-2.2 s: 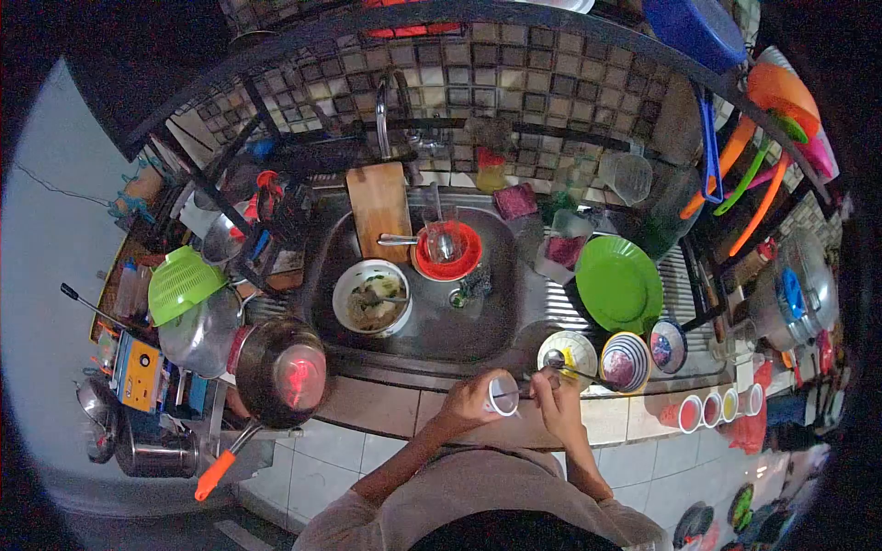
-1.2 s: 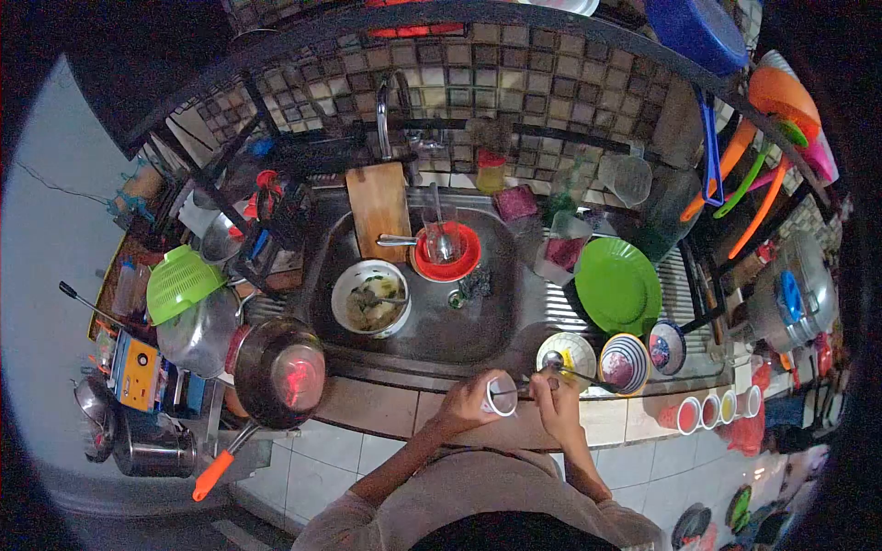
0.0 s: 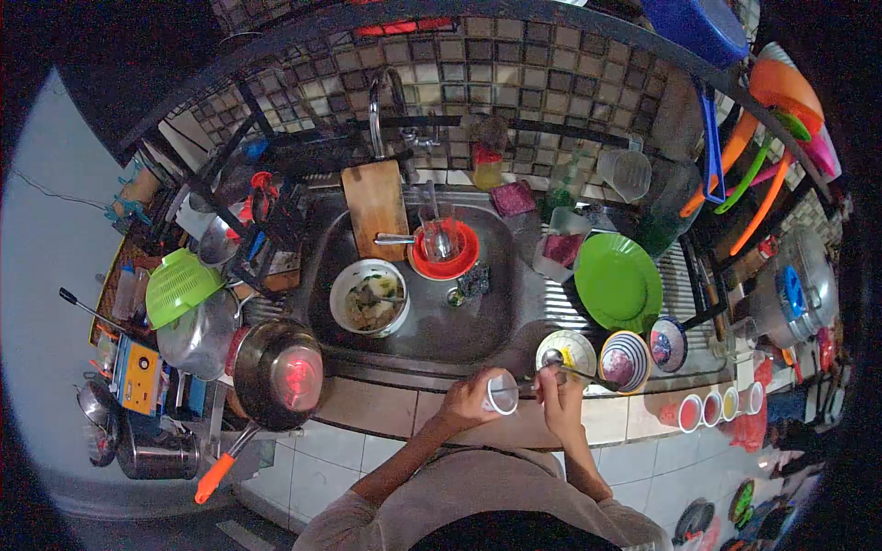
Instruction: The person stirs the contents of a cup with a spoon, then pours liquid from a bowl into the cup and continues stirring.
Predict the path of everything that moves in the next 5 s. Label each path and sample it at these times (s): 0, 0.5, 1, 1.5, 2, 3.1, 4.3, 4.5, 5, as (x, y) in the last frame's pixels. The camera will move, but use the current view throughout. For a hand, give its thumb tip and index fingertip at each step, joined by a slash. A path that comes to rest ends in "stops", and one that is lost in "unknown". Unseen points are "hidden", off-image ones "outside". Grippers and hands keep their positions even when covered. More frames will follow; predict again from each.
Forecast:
white plastic cup: (500, 393) (500, 393) (501, 393) (501, 393) (500, 393) (477, 372) (458, 380) stops
long metal spoon: (526, 384) (526, 384) (527, 384) (527, 385) (526, 385) (519, 368) (526, 396) (523, 410) (506, 407)
left hand: (503, 410)/(498, 369) (505, 411)/(500, 370) (506, 410)/(500, 369) (505, 412)/(500, 371) (502, 411)/(497, 370) (471, 372)/(471, 366) (468, 390)/(437, 370) (440, 375)/(452, 361) (444, 378)/(455, 356)
right hand: (543, 371)/(537, 390) (545, 368)/(539, 386) (550, 366)/(541, 386) (547, 368)/(540, 387) (547, 369)/(537, 388) (562, 350)/(547, 371) (580, 409)/(563, 411) (562, 415)/(557, 418) (516, 424)/(522, 418)

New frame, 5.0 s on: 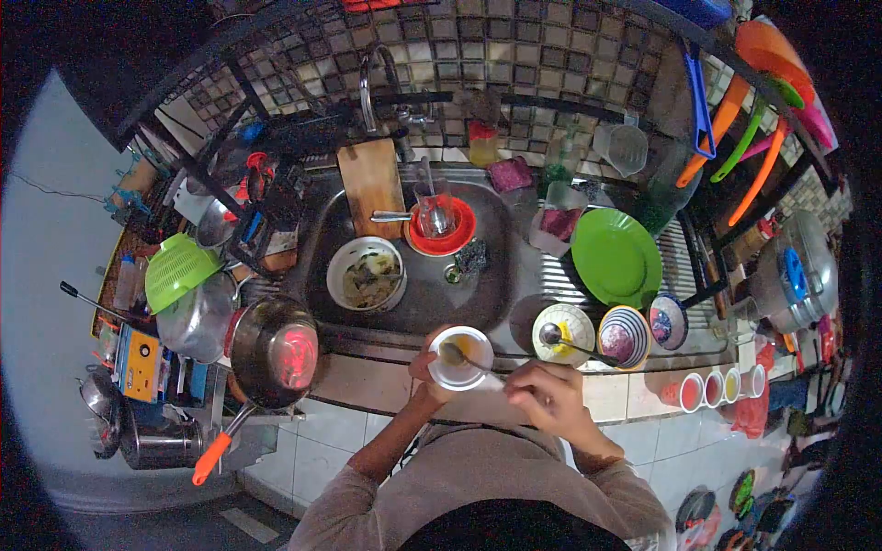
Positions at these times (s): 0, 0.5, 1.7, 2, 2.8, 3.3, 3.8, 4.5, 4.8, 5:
white plastic cup: (459, 358) (457, 359) (448, 354) (451, 356) (461, 355) (484, 362) (476, 364) (466, 347) stops
long metal spoon: (499, 376) (500, 380) (492, 373) (494, 370) (504, 366) (515, 351) (520, 347) (535, 339) stops
left hand: (439, 352)/(451, 330) (429, 356)/(444, 331) (403, 373)/(431, 332) (419, 373)/(434, 321) (475, 366)/(455, 326) (485, 377)/(489, 340) (470, 380)/(486, 345) (481, 367)/(435, 323) stops
right hand: (510, 394)/(515, 388) (513, 397)/(520, 394) (503, 405)/(506, 395) (507, 402)/(508, 393) (514, 402)/(522, 390) (524, 357)/(530, 353) (552, 328)/(541, 347) (595, 323)/(579, 342) (603, 330)/(584, 348) (607, 339)/(589, 354)

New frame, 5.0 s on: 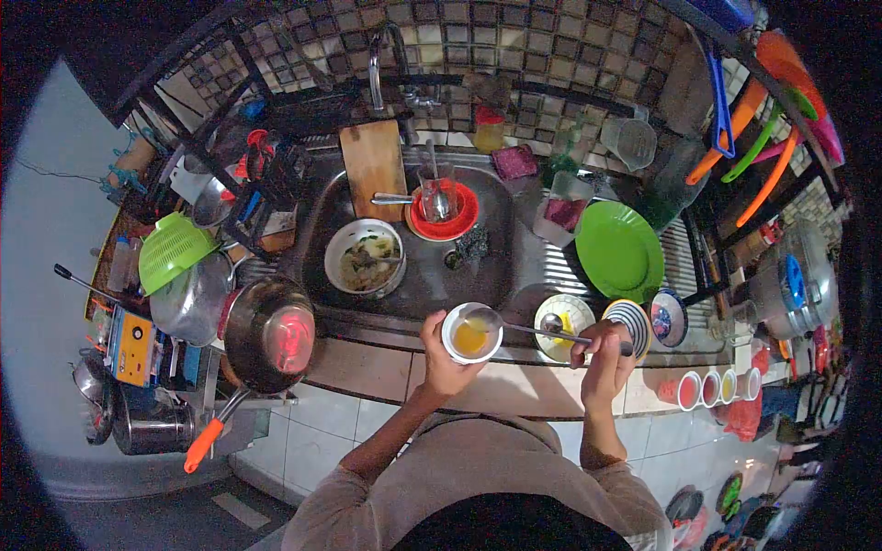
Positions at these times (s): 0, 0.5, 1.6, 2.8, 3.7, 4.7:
long metal spoon: (544, 333) (515, 345) (512, 345) (513, 342) (507, 342) (520, 326)
left hand: (486, 355)/(436, 311) (481, 347)/(465, 314) (474, 349)/(459, 315) (471, 338)/(449, 313) (468, 336)/(454, 316) (473, 339)/(443, 304)
right hand: (615, 332)/(595, 346) (528, 357)/(530, 358) (529, 342)/(525, 348) (542, 366)/(542, 359) (523, 362)/(525, 359) (581, 311)/(566, 329)

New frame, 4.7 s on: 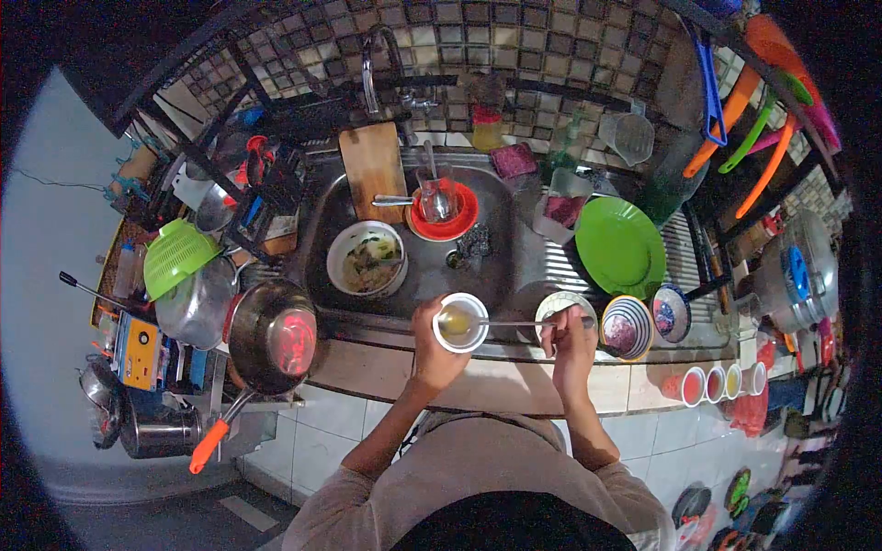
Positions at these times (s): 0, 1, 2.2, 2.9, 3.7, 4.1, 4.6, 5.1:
white plastic cup: (460, 322) (463, 324) (466, 336) (456, 327) (468, 336) (477, 343) (460, 326) (474, 336)
long metal spoon: (518, 324) (526, 322) (504, 319) (517, 324) (515, 334) (509, 319) (515, 318) (506, 338)
left hand: (473, 338)/(442, 304) (479, 343)/(435, 301) (466, 343)/(468, 323) (472, 346)/(432, 308) (473, 344)/(455, 317) (475, 349)/(479, 330) (474, 340)/(439, 305) (485, 348)/(462, 313)
right hand: (579, 308)/(564, 326) (598, 324)/(577, 336) (535, 294)/(523, 313) (580, 303)/(566, 323) (552, 325)/(543, 345) (537, 293)/(526, 315) (565, 294)/(553, 315) (523, 331)/(520, 339)

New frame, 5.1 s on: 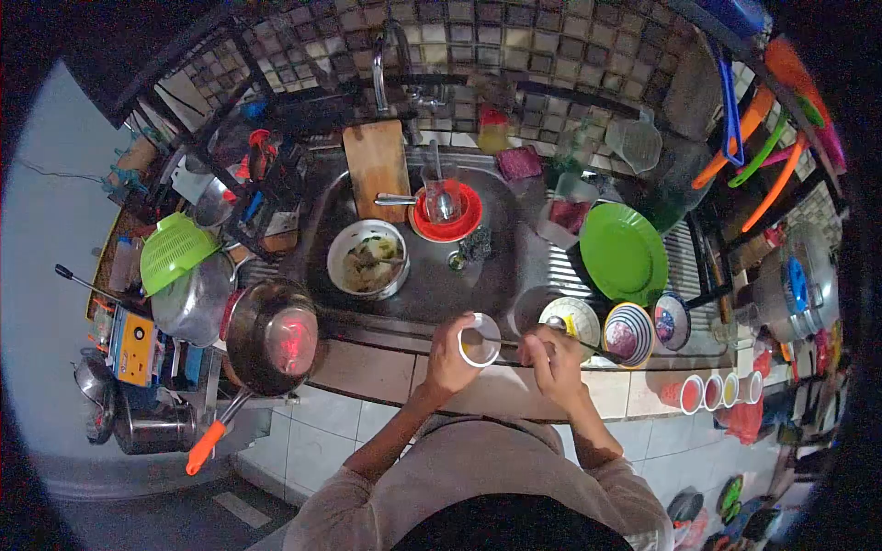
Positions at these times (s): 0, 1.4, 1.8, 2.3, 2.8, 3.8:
white plastic cup: (478, 340) (490, 352) (490, 351) (491, 351) stops
left hand: (489, 352)/(467, 318) (498, 364)/(486, 324) stops

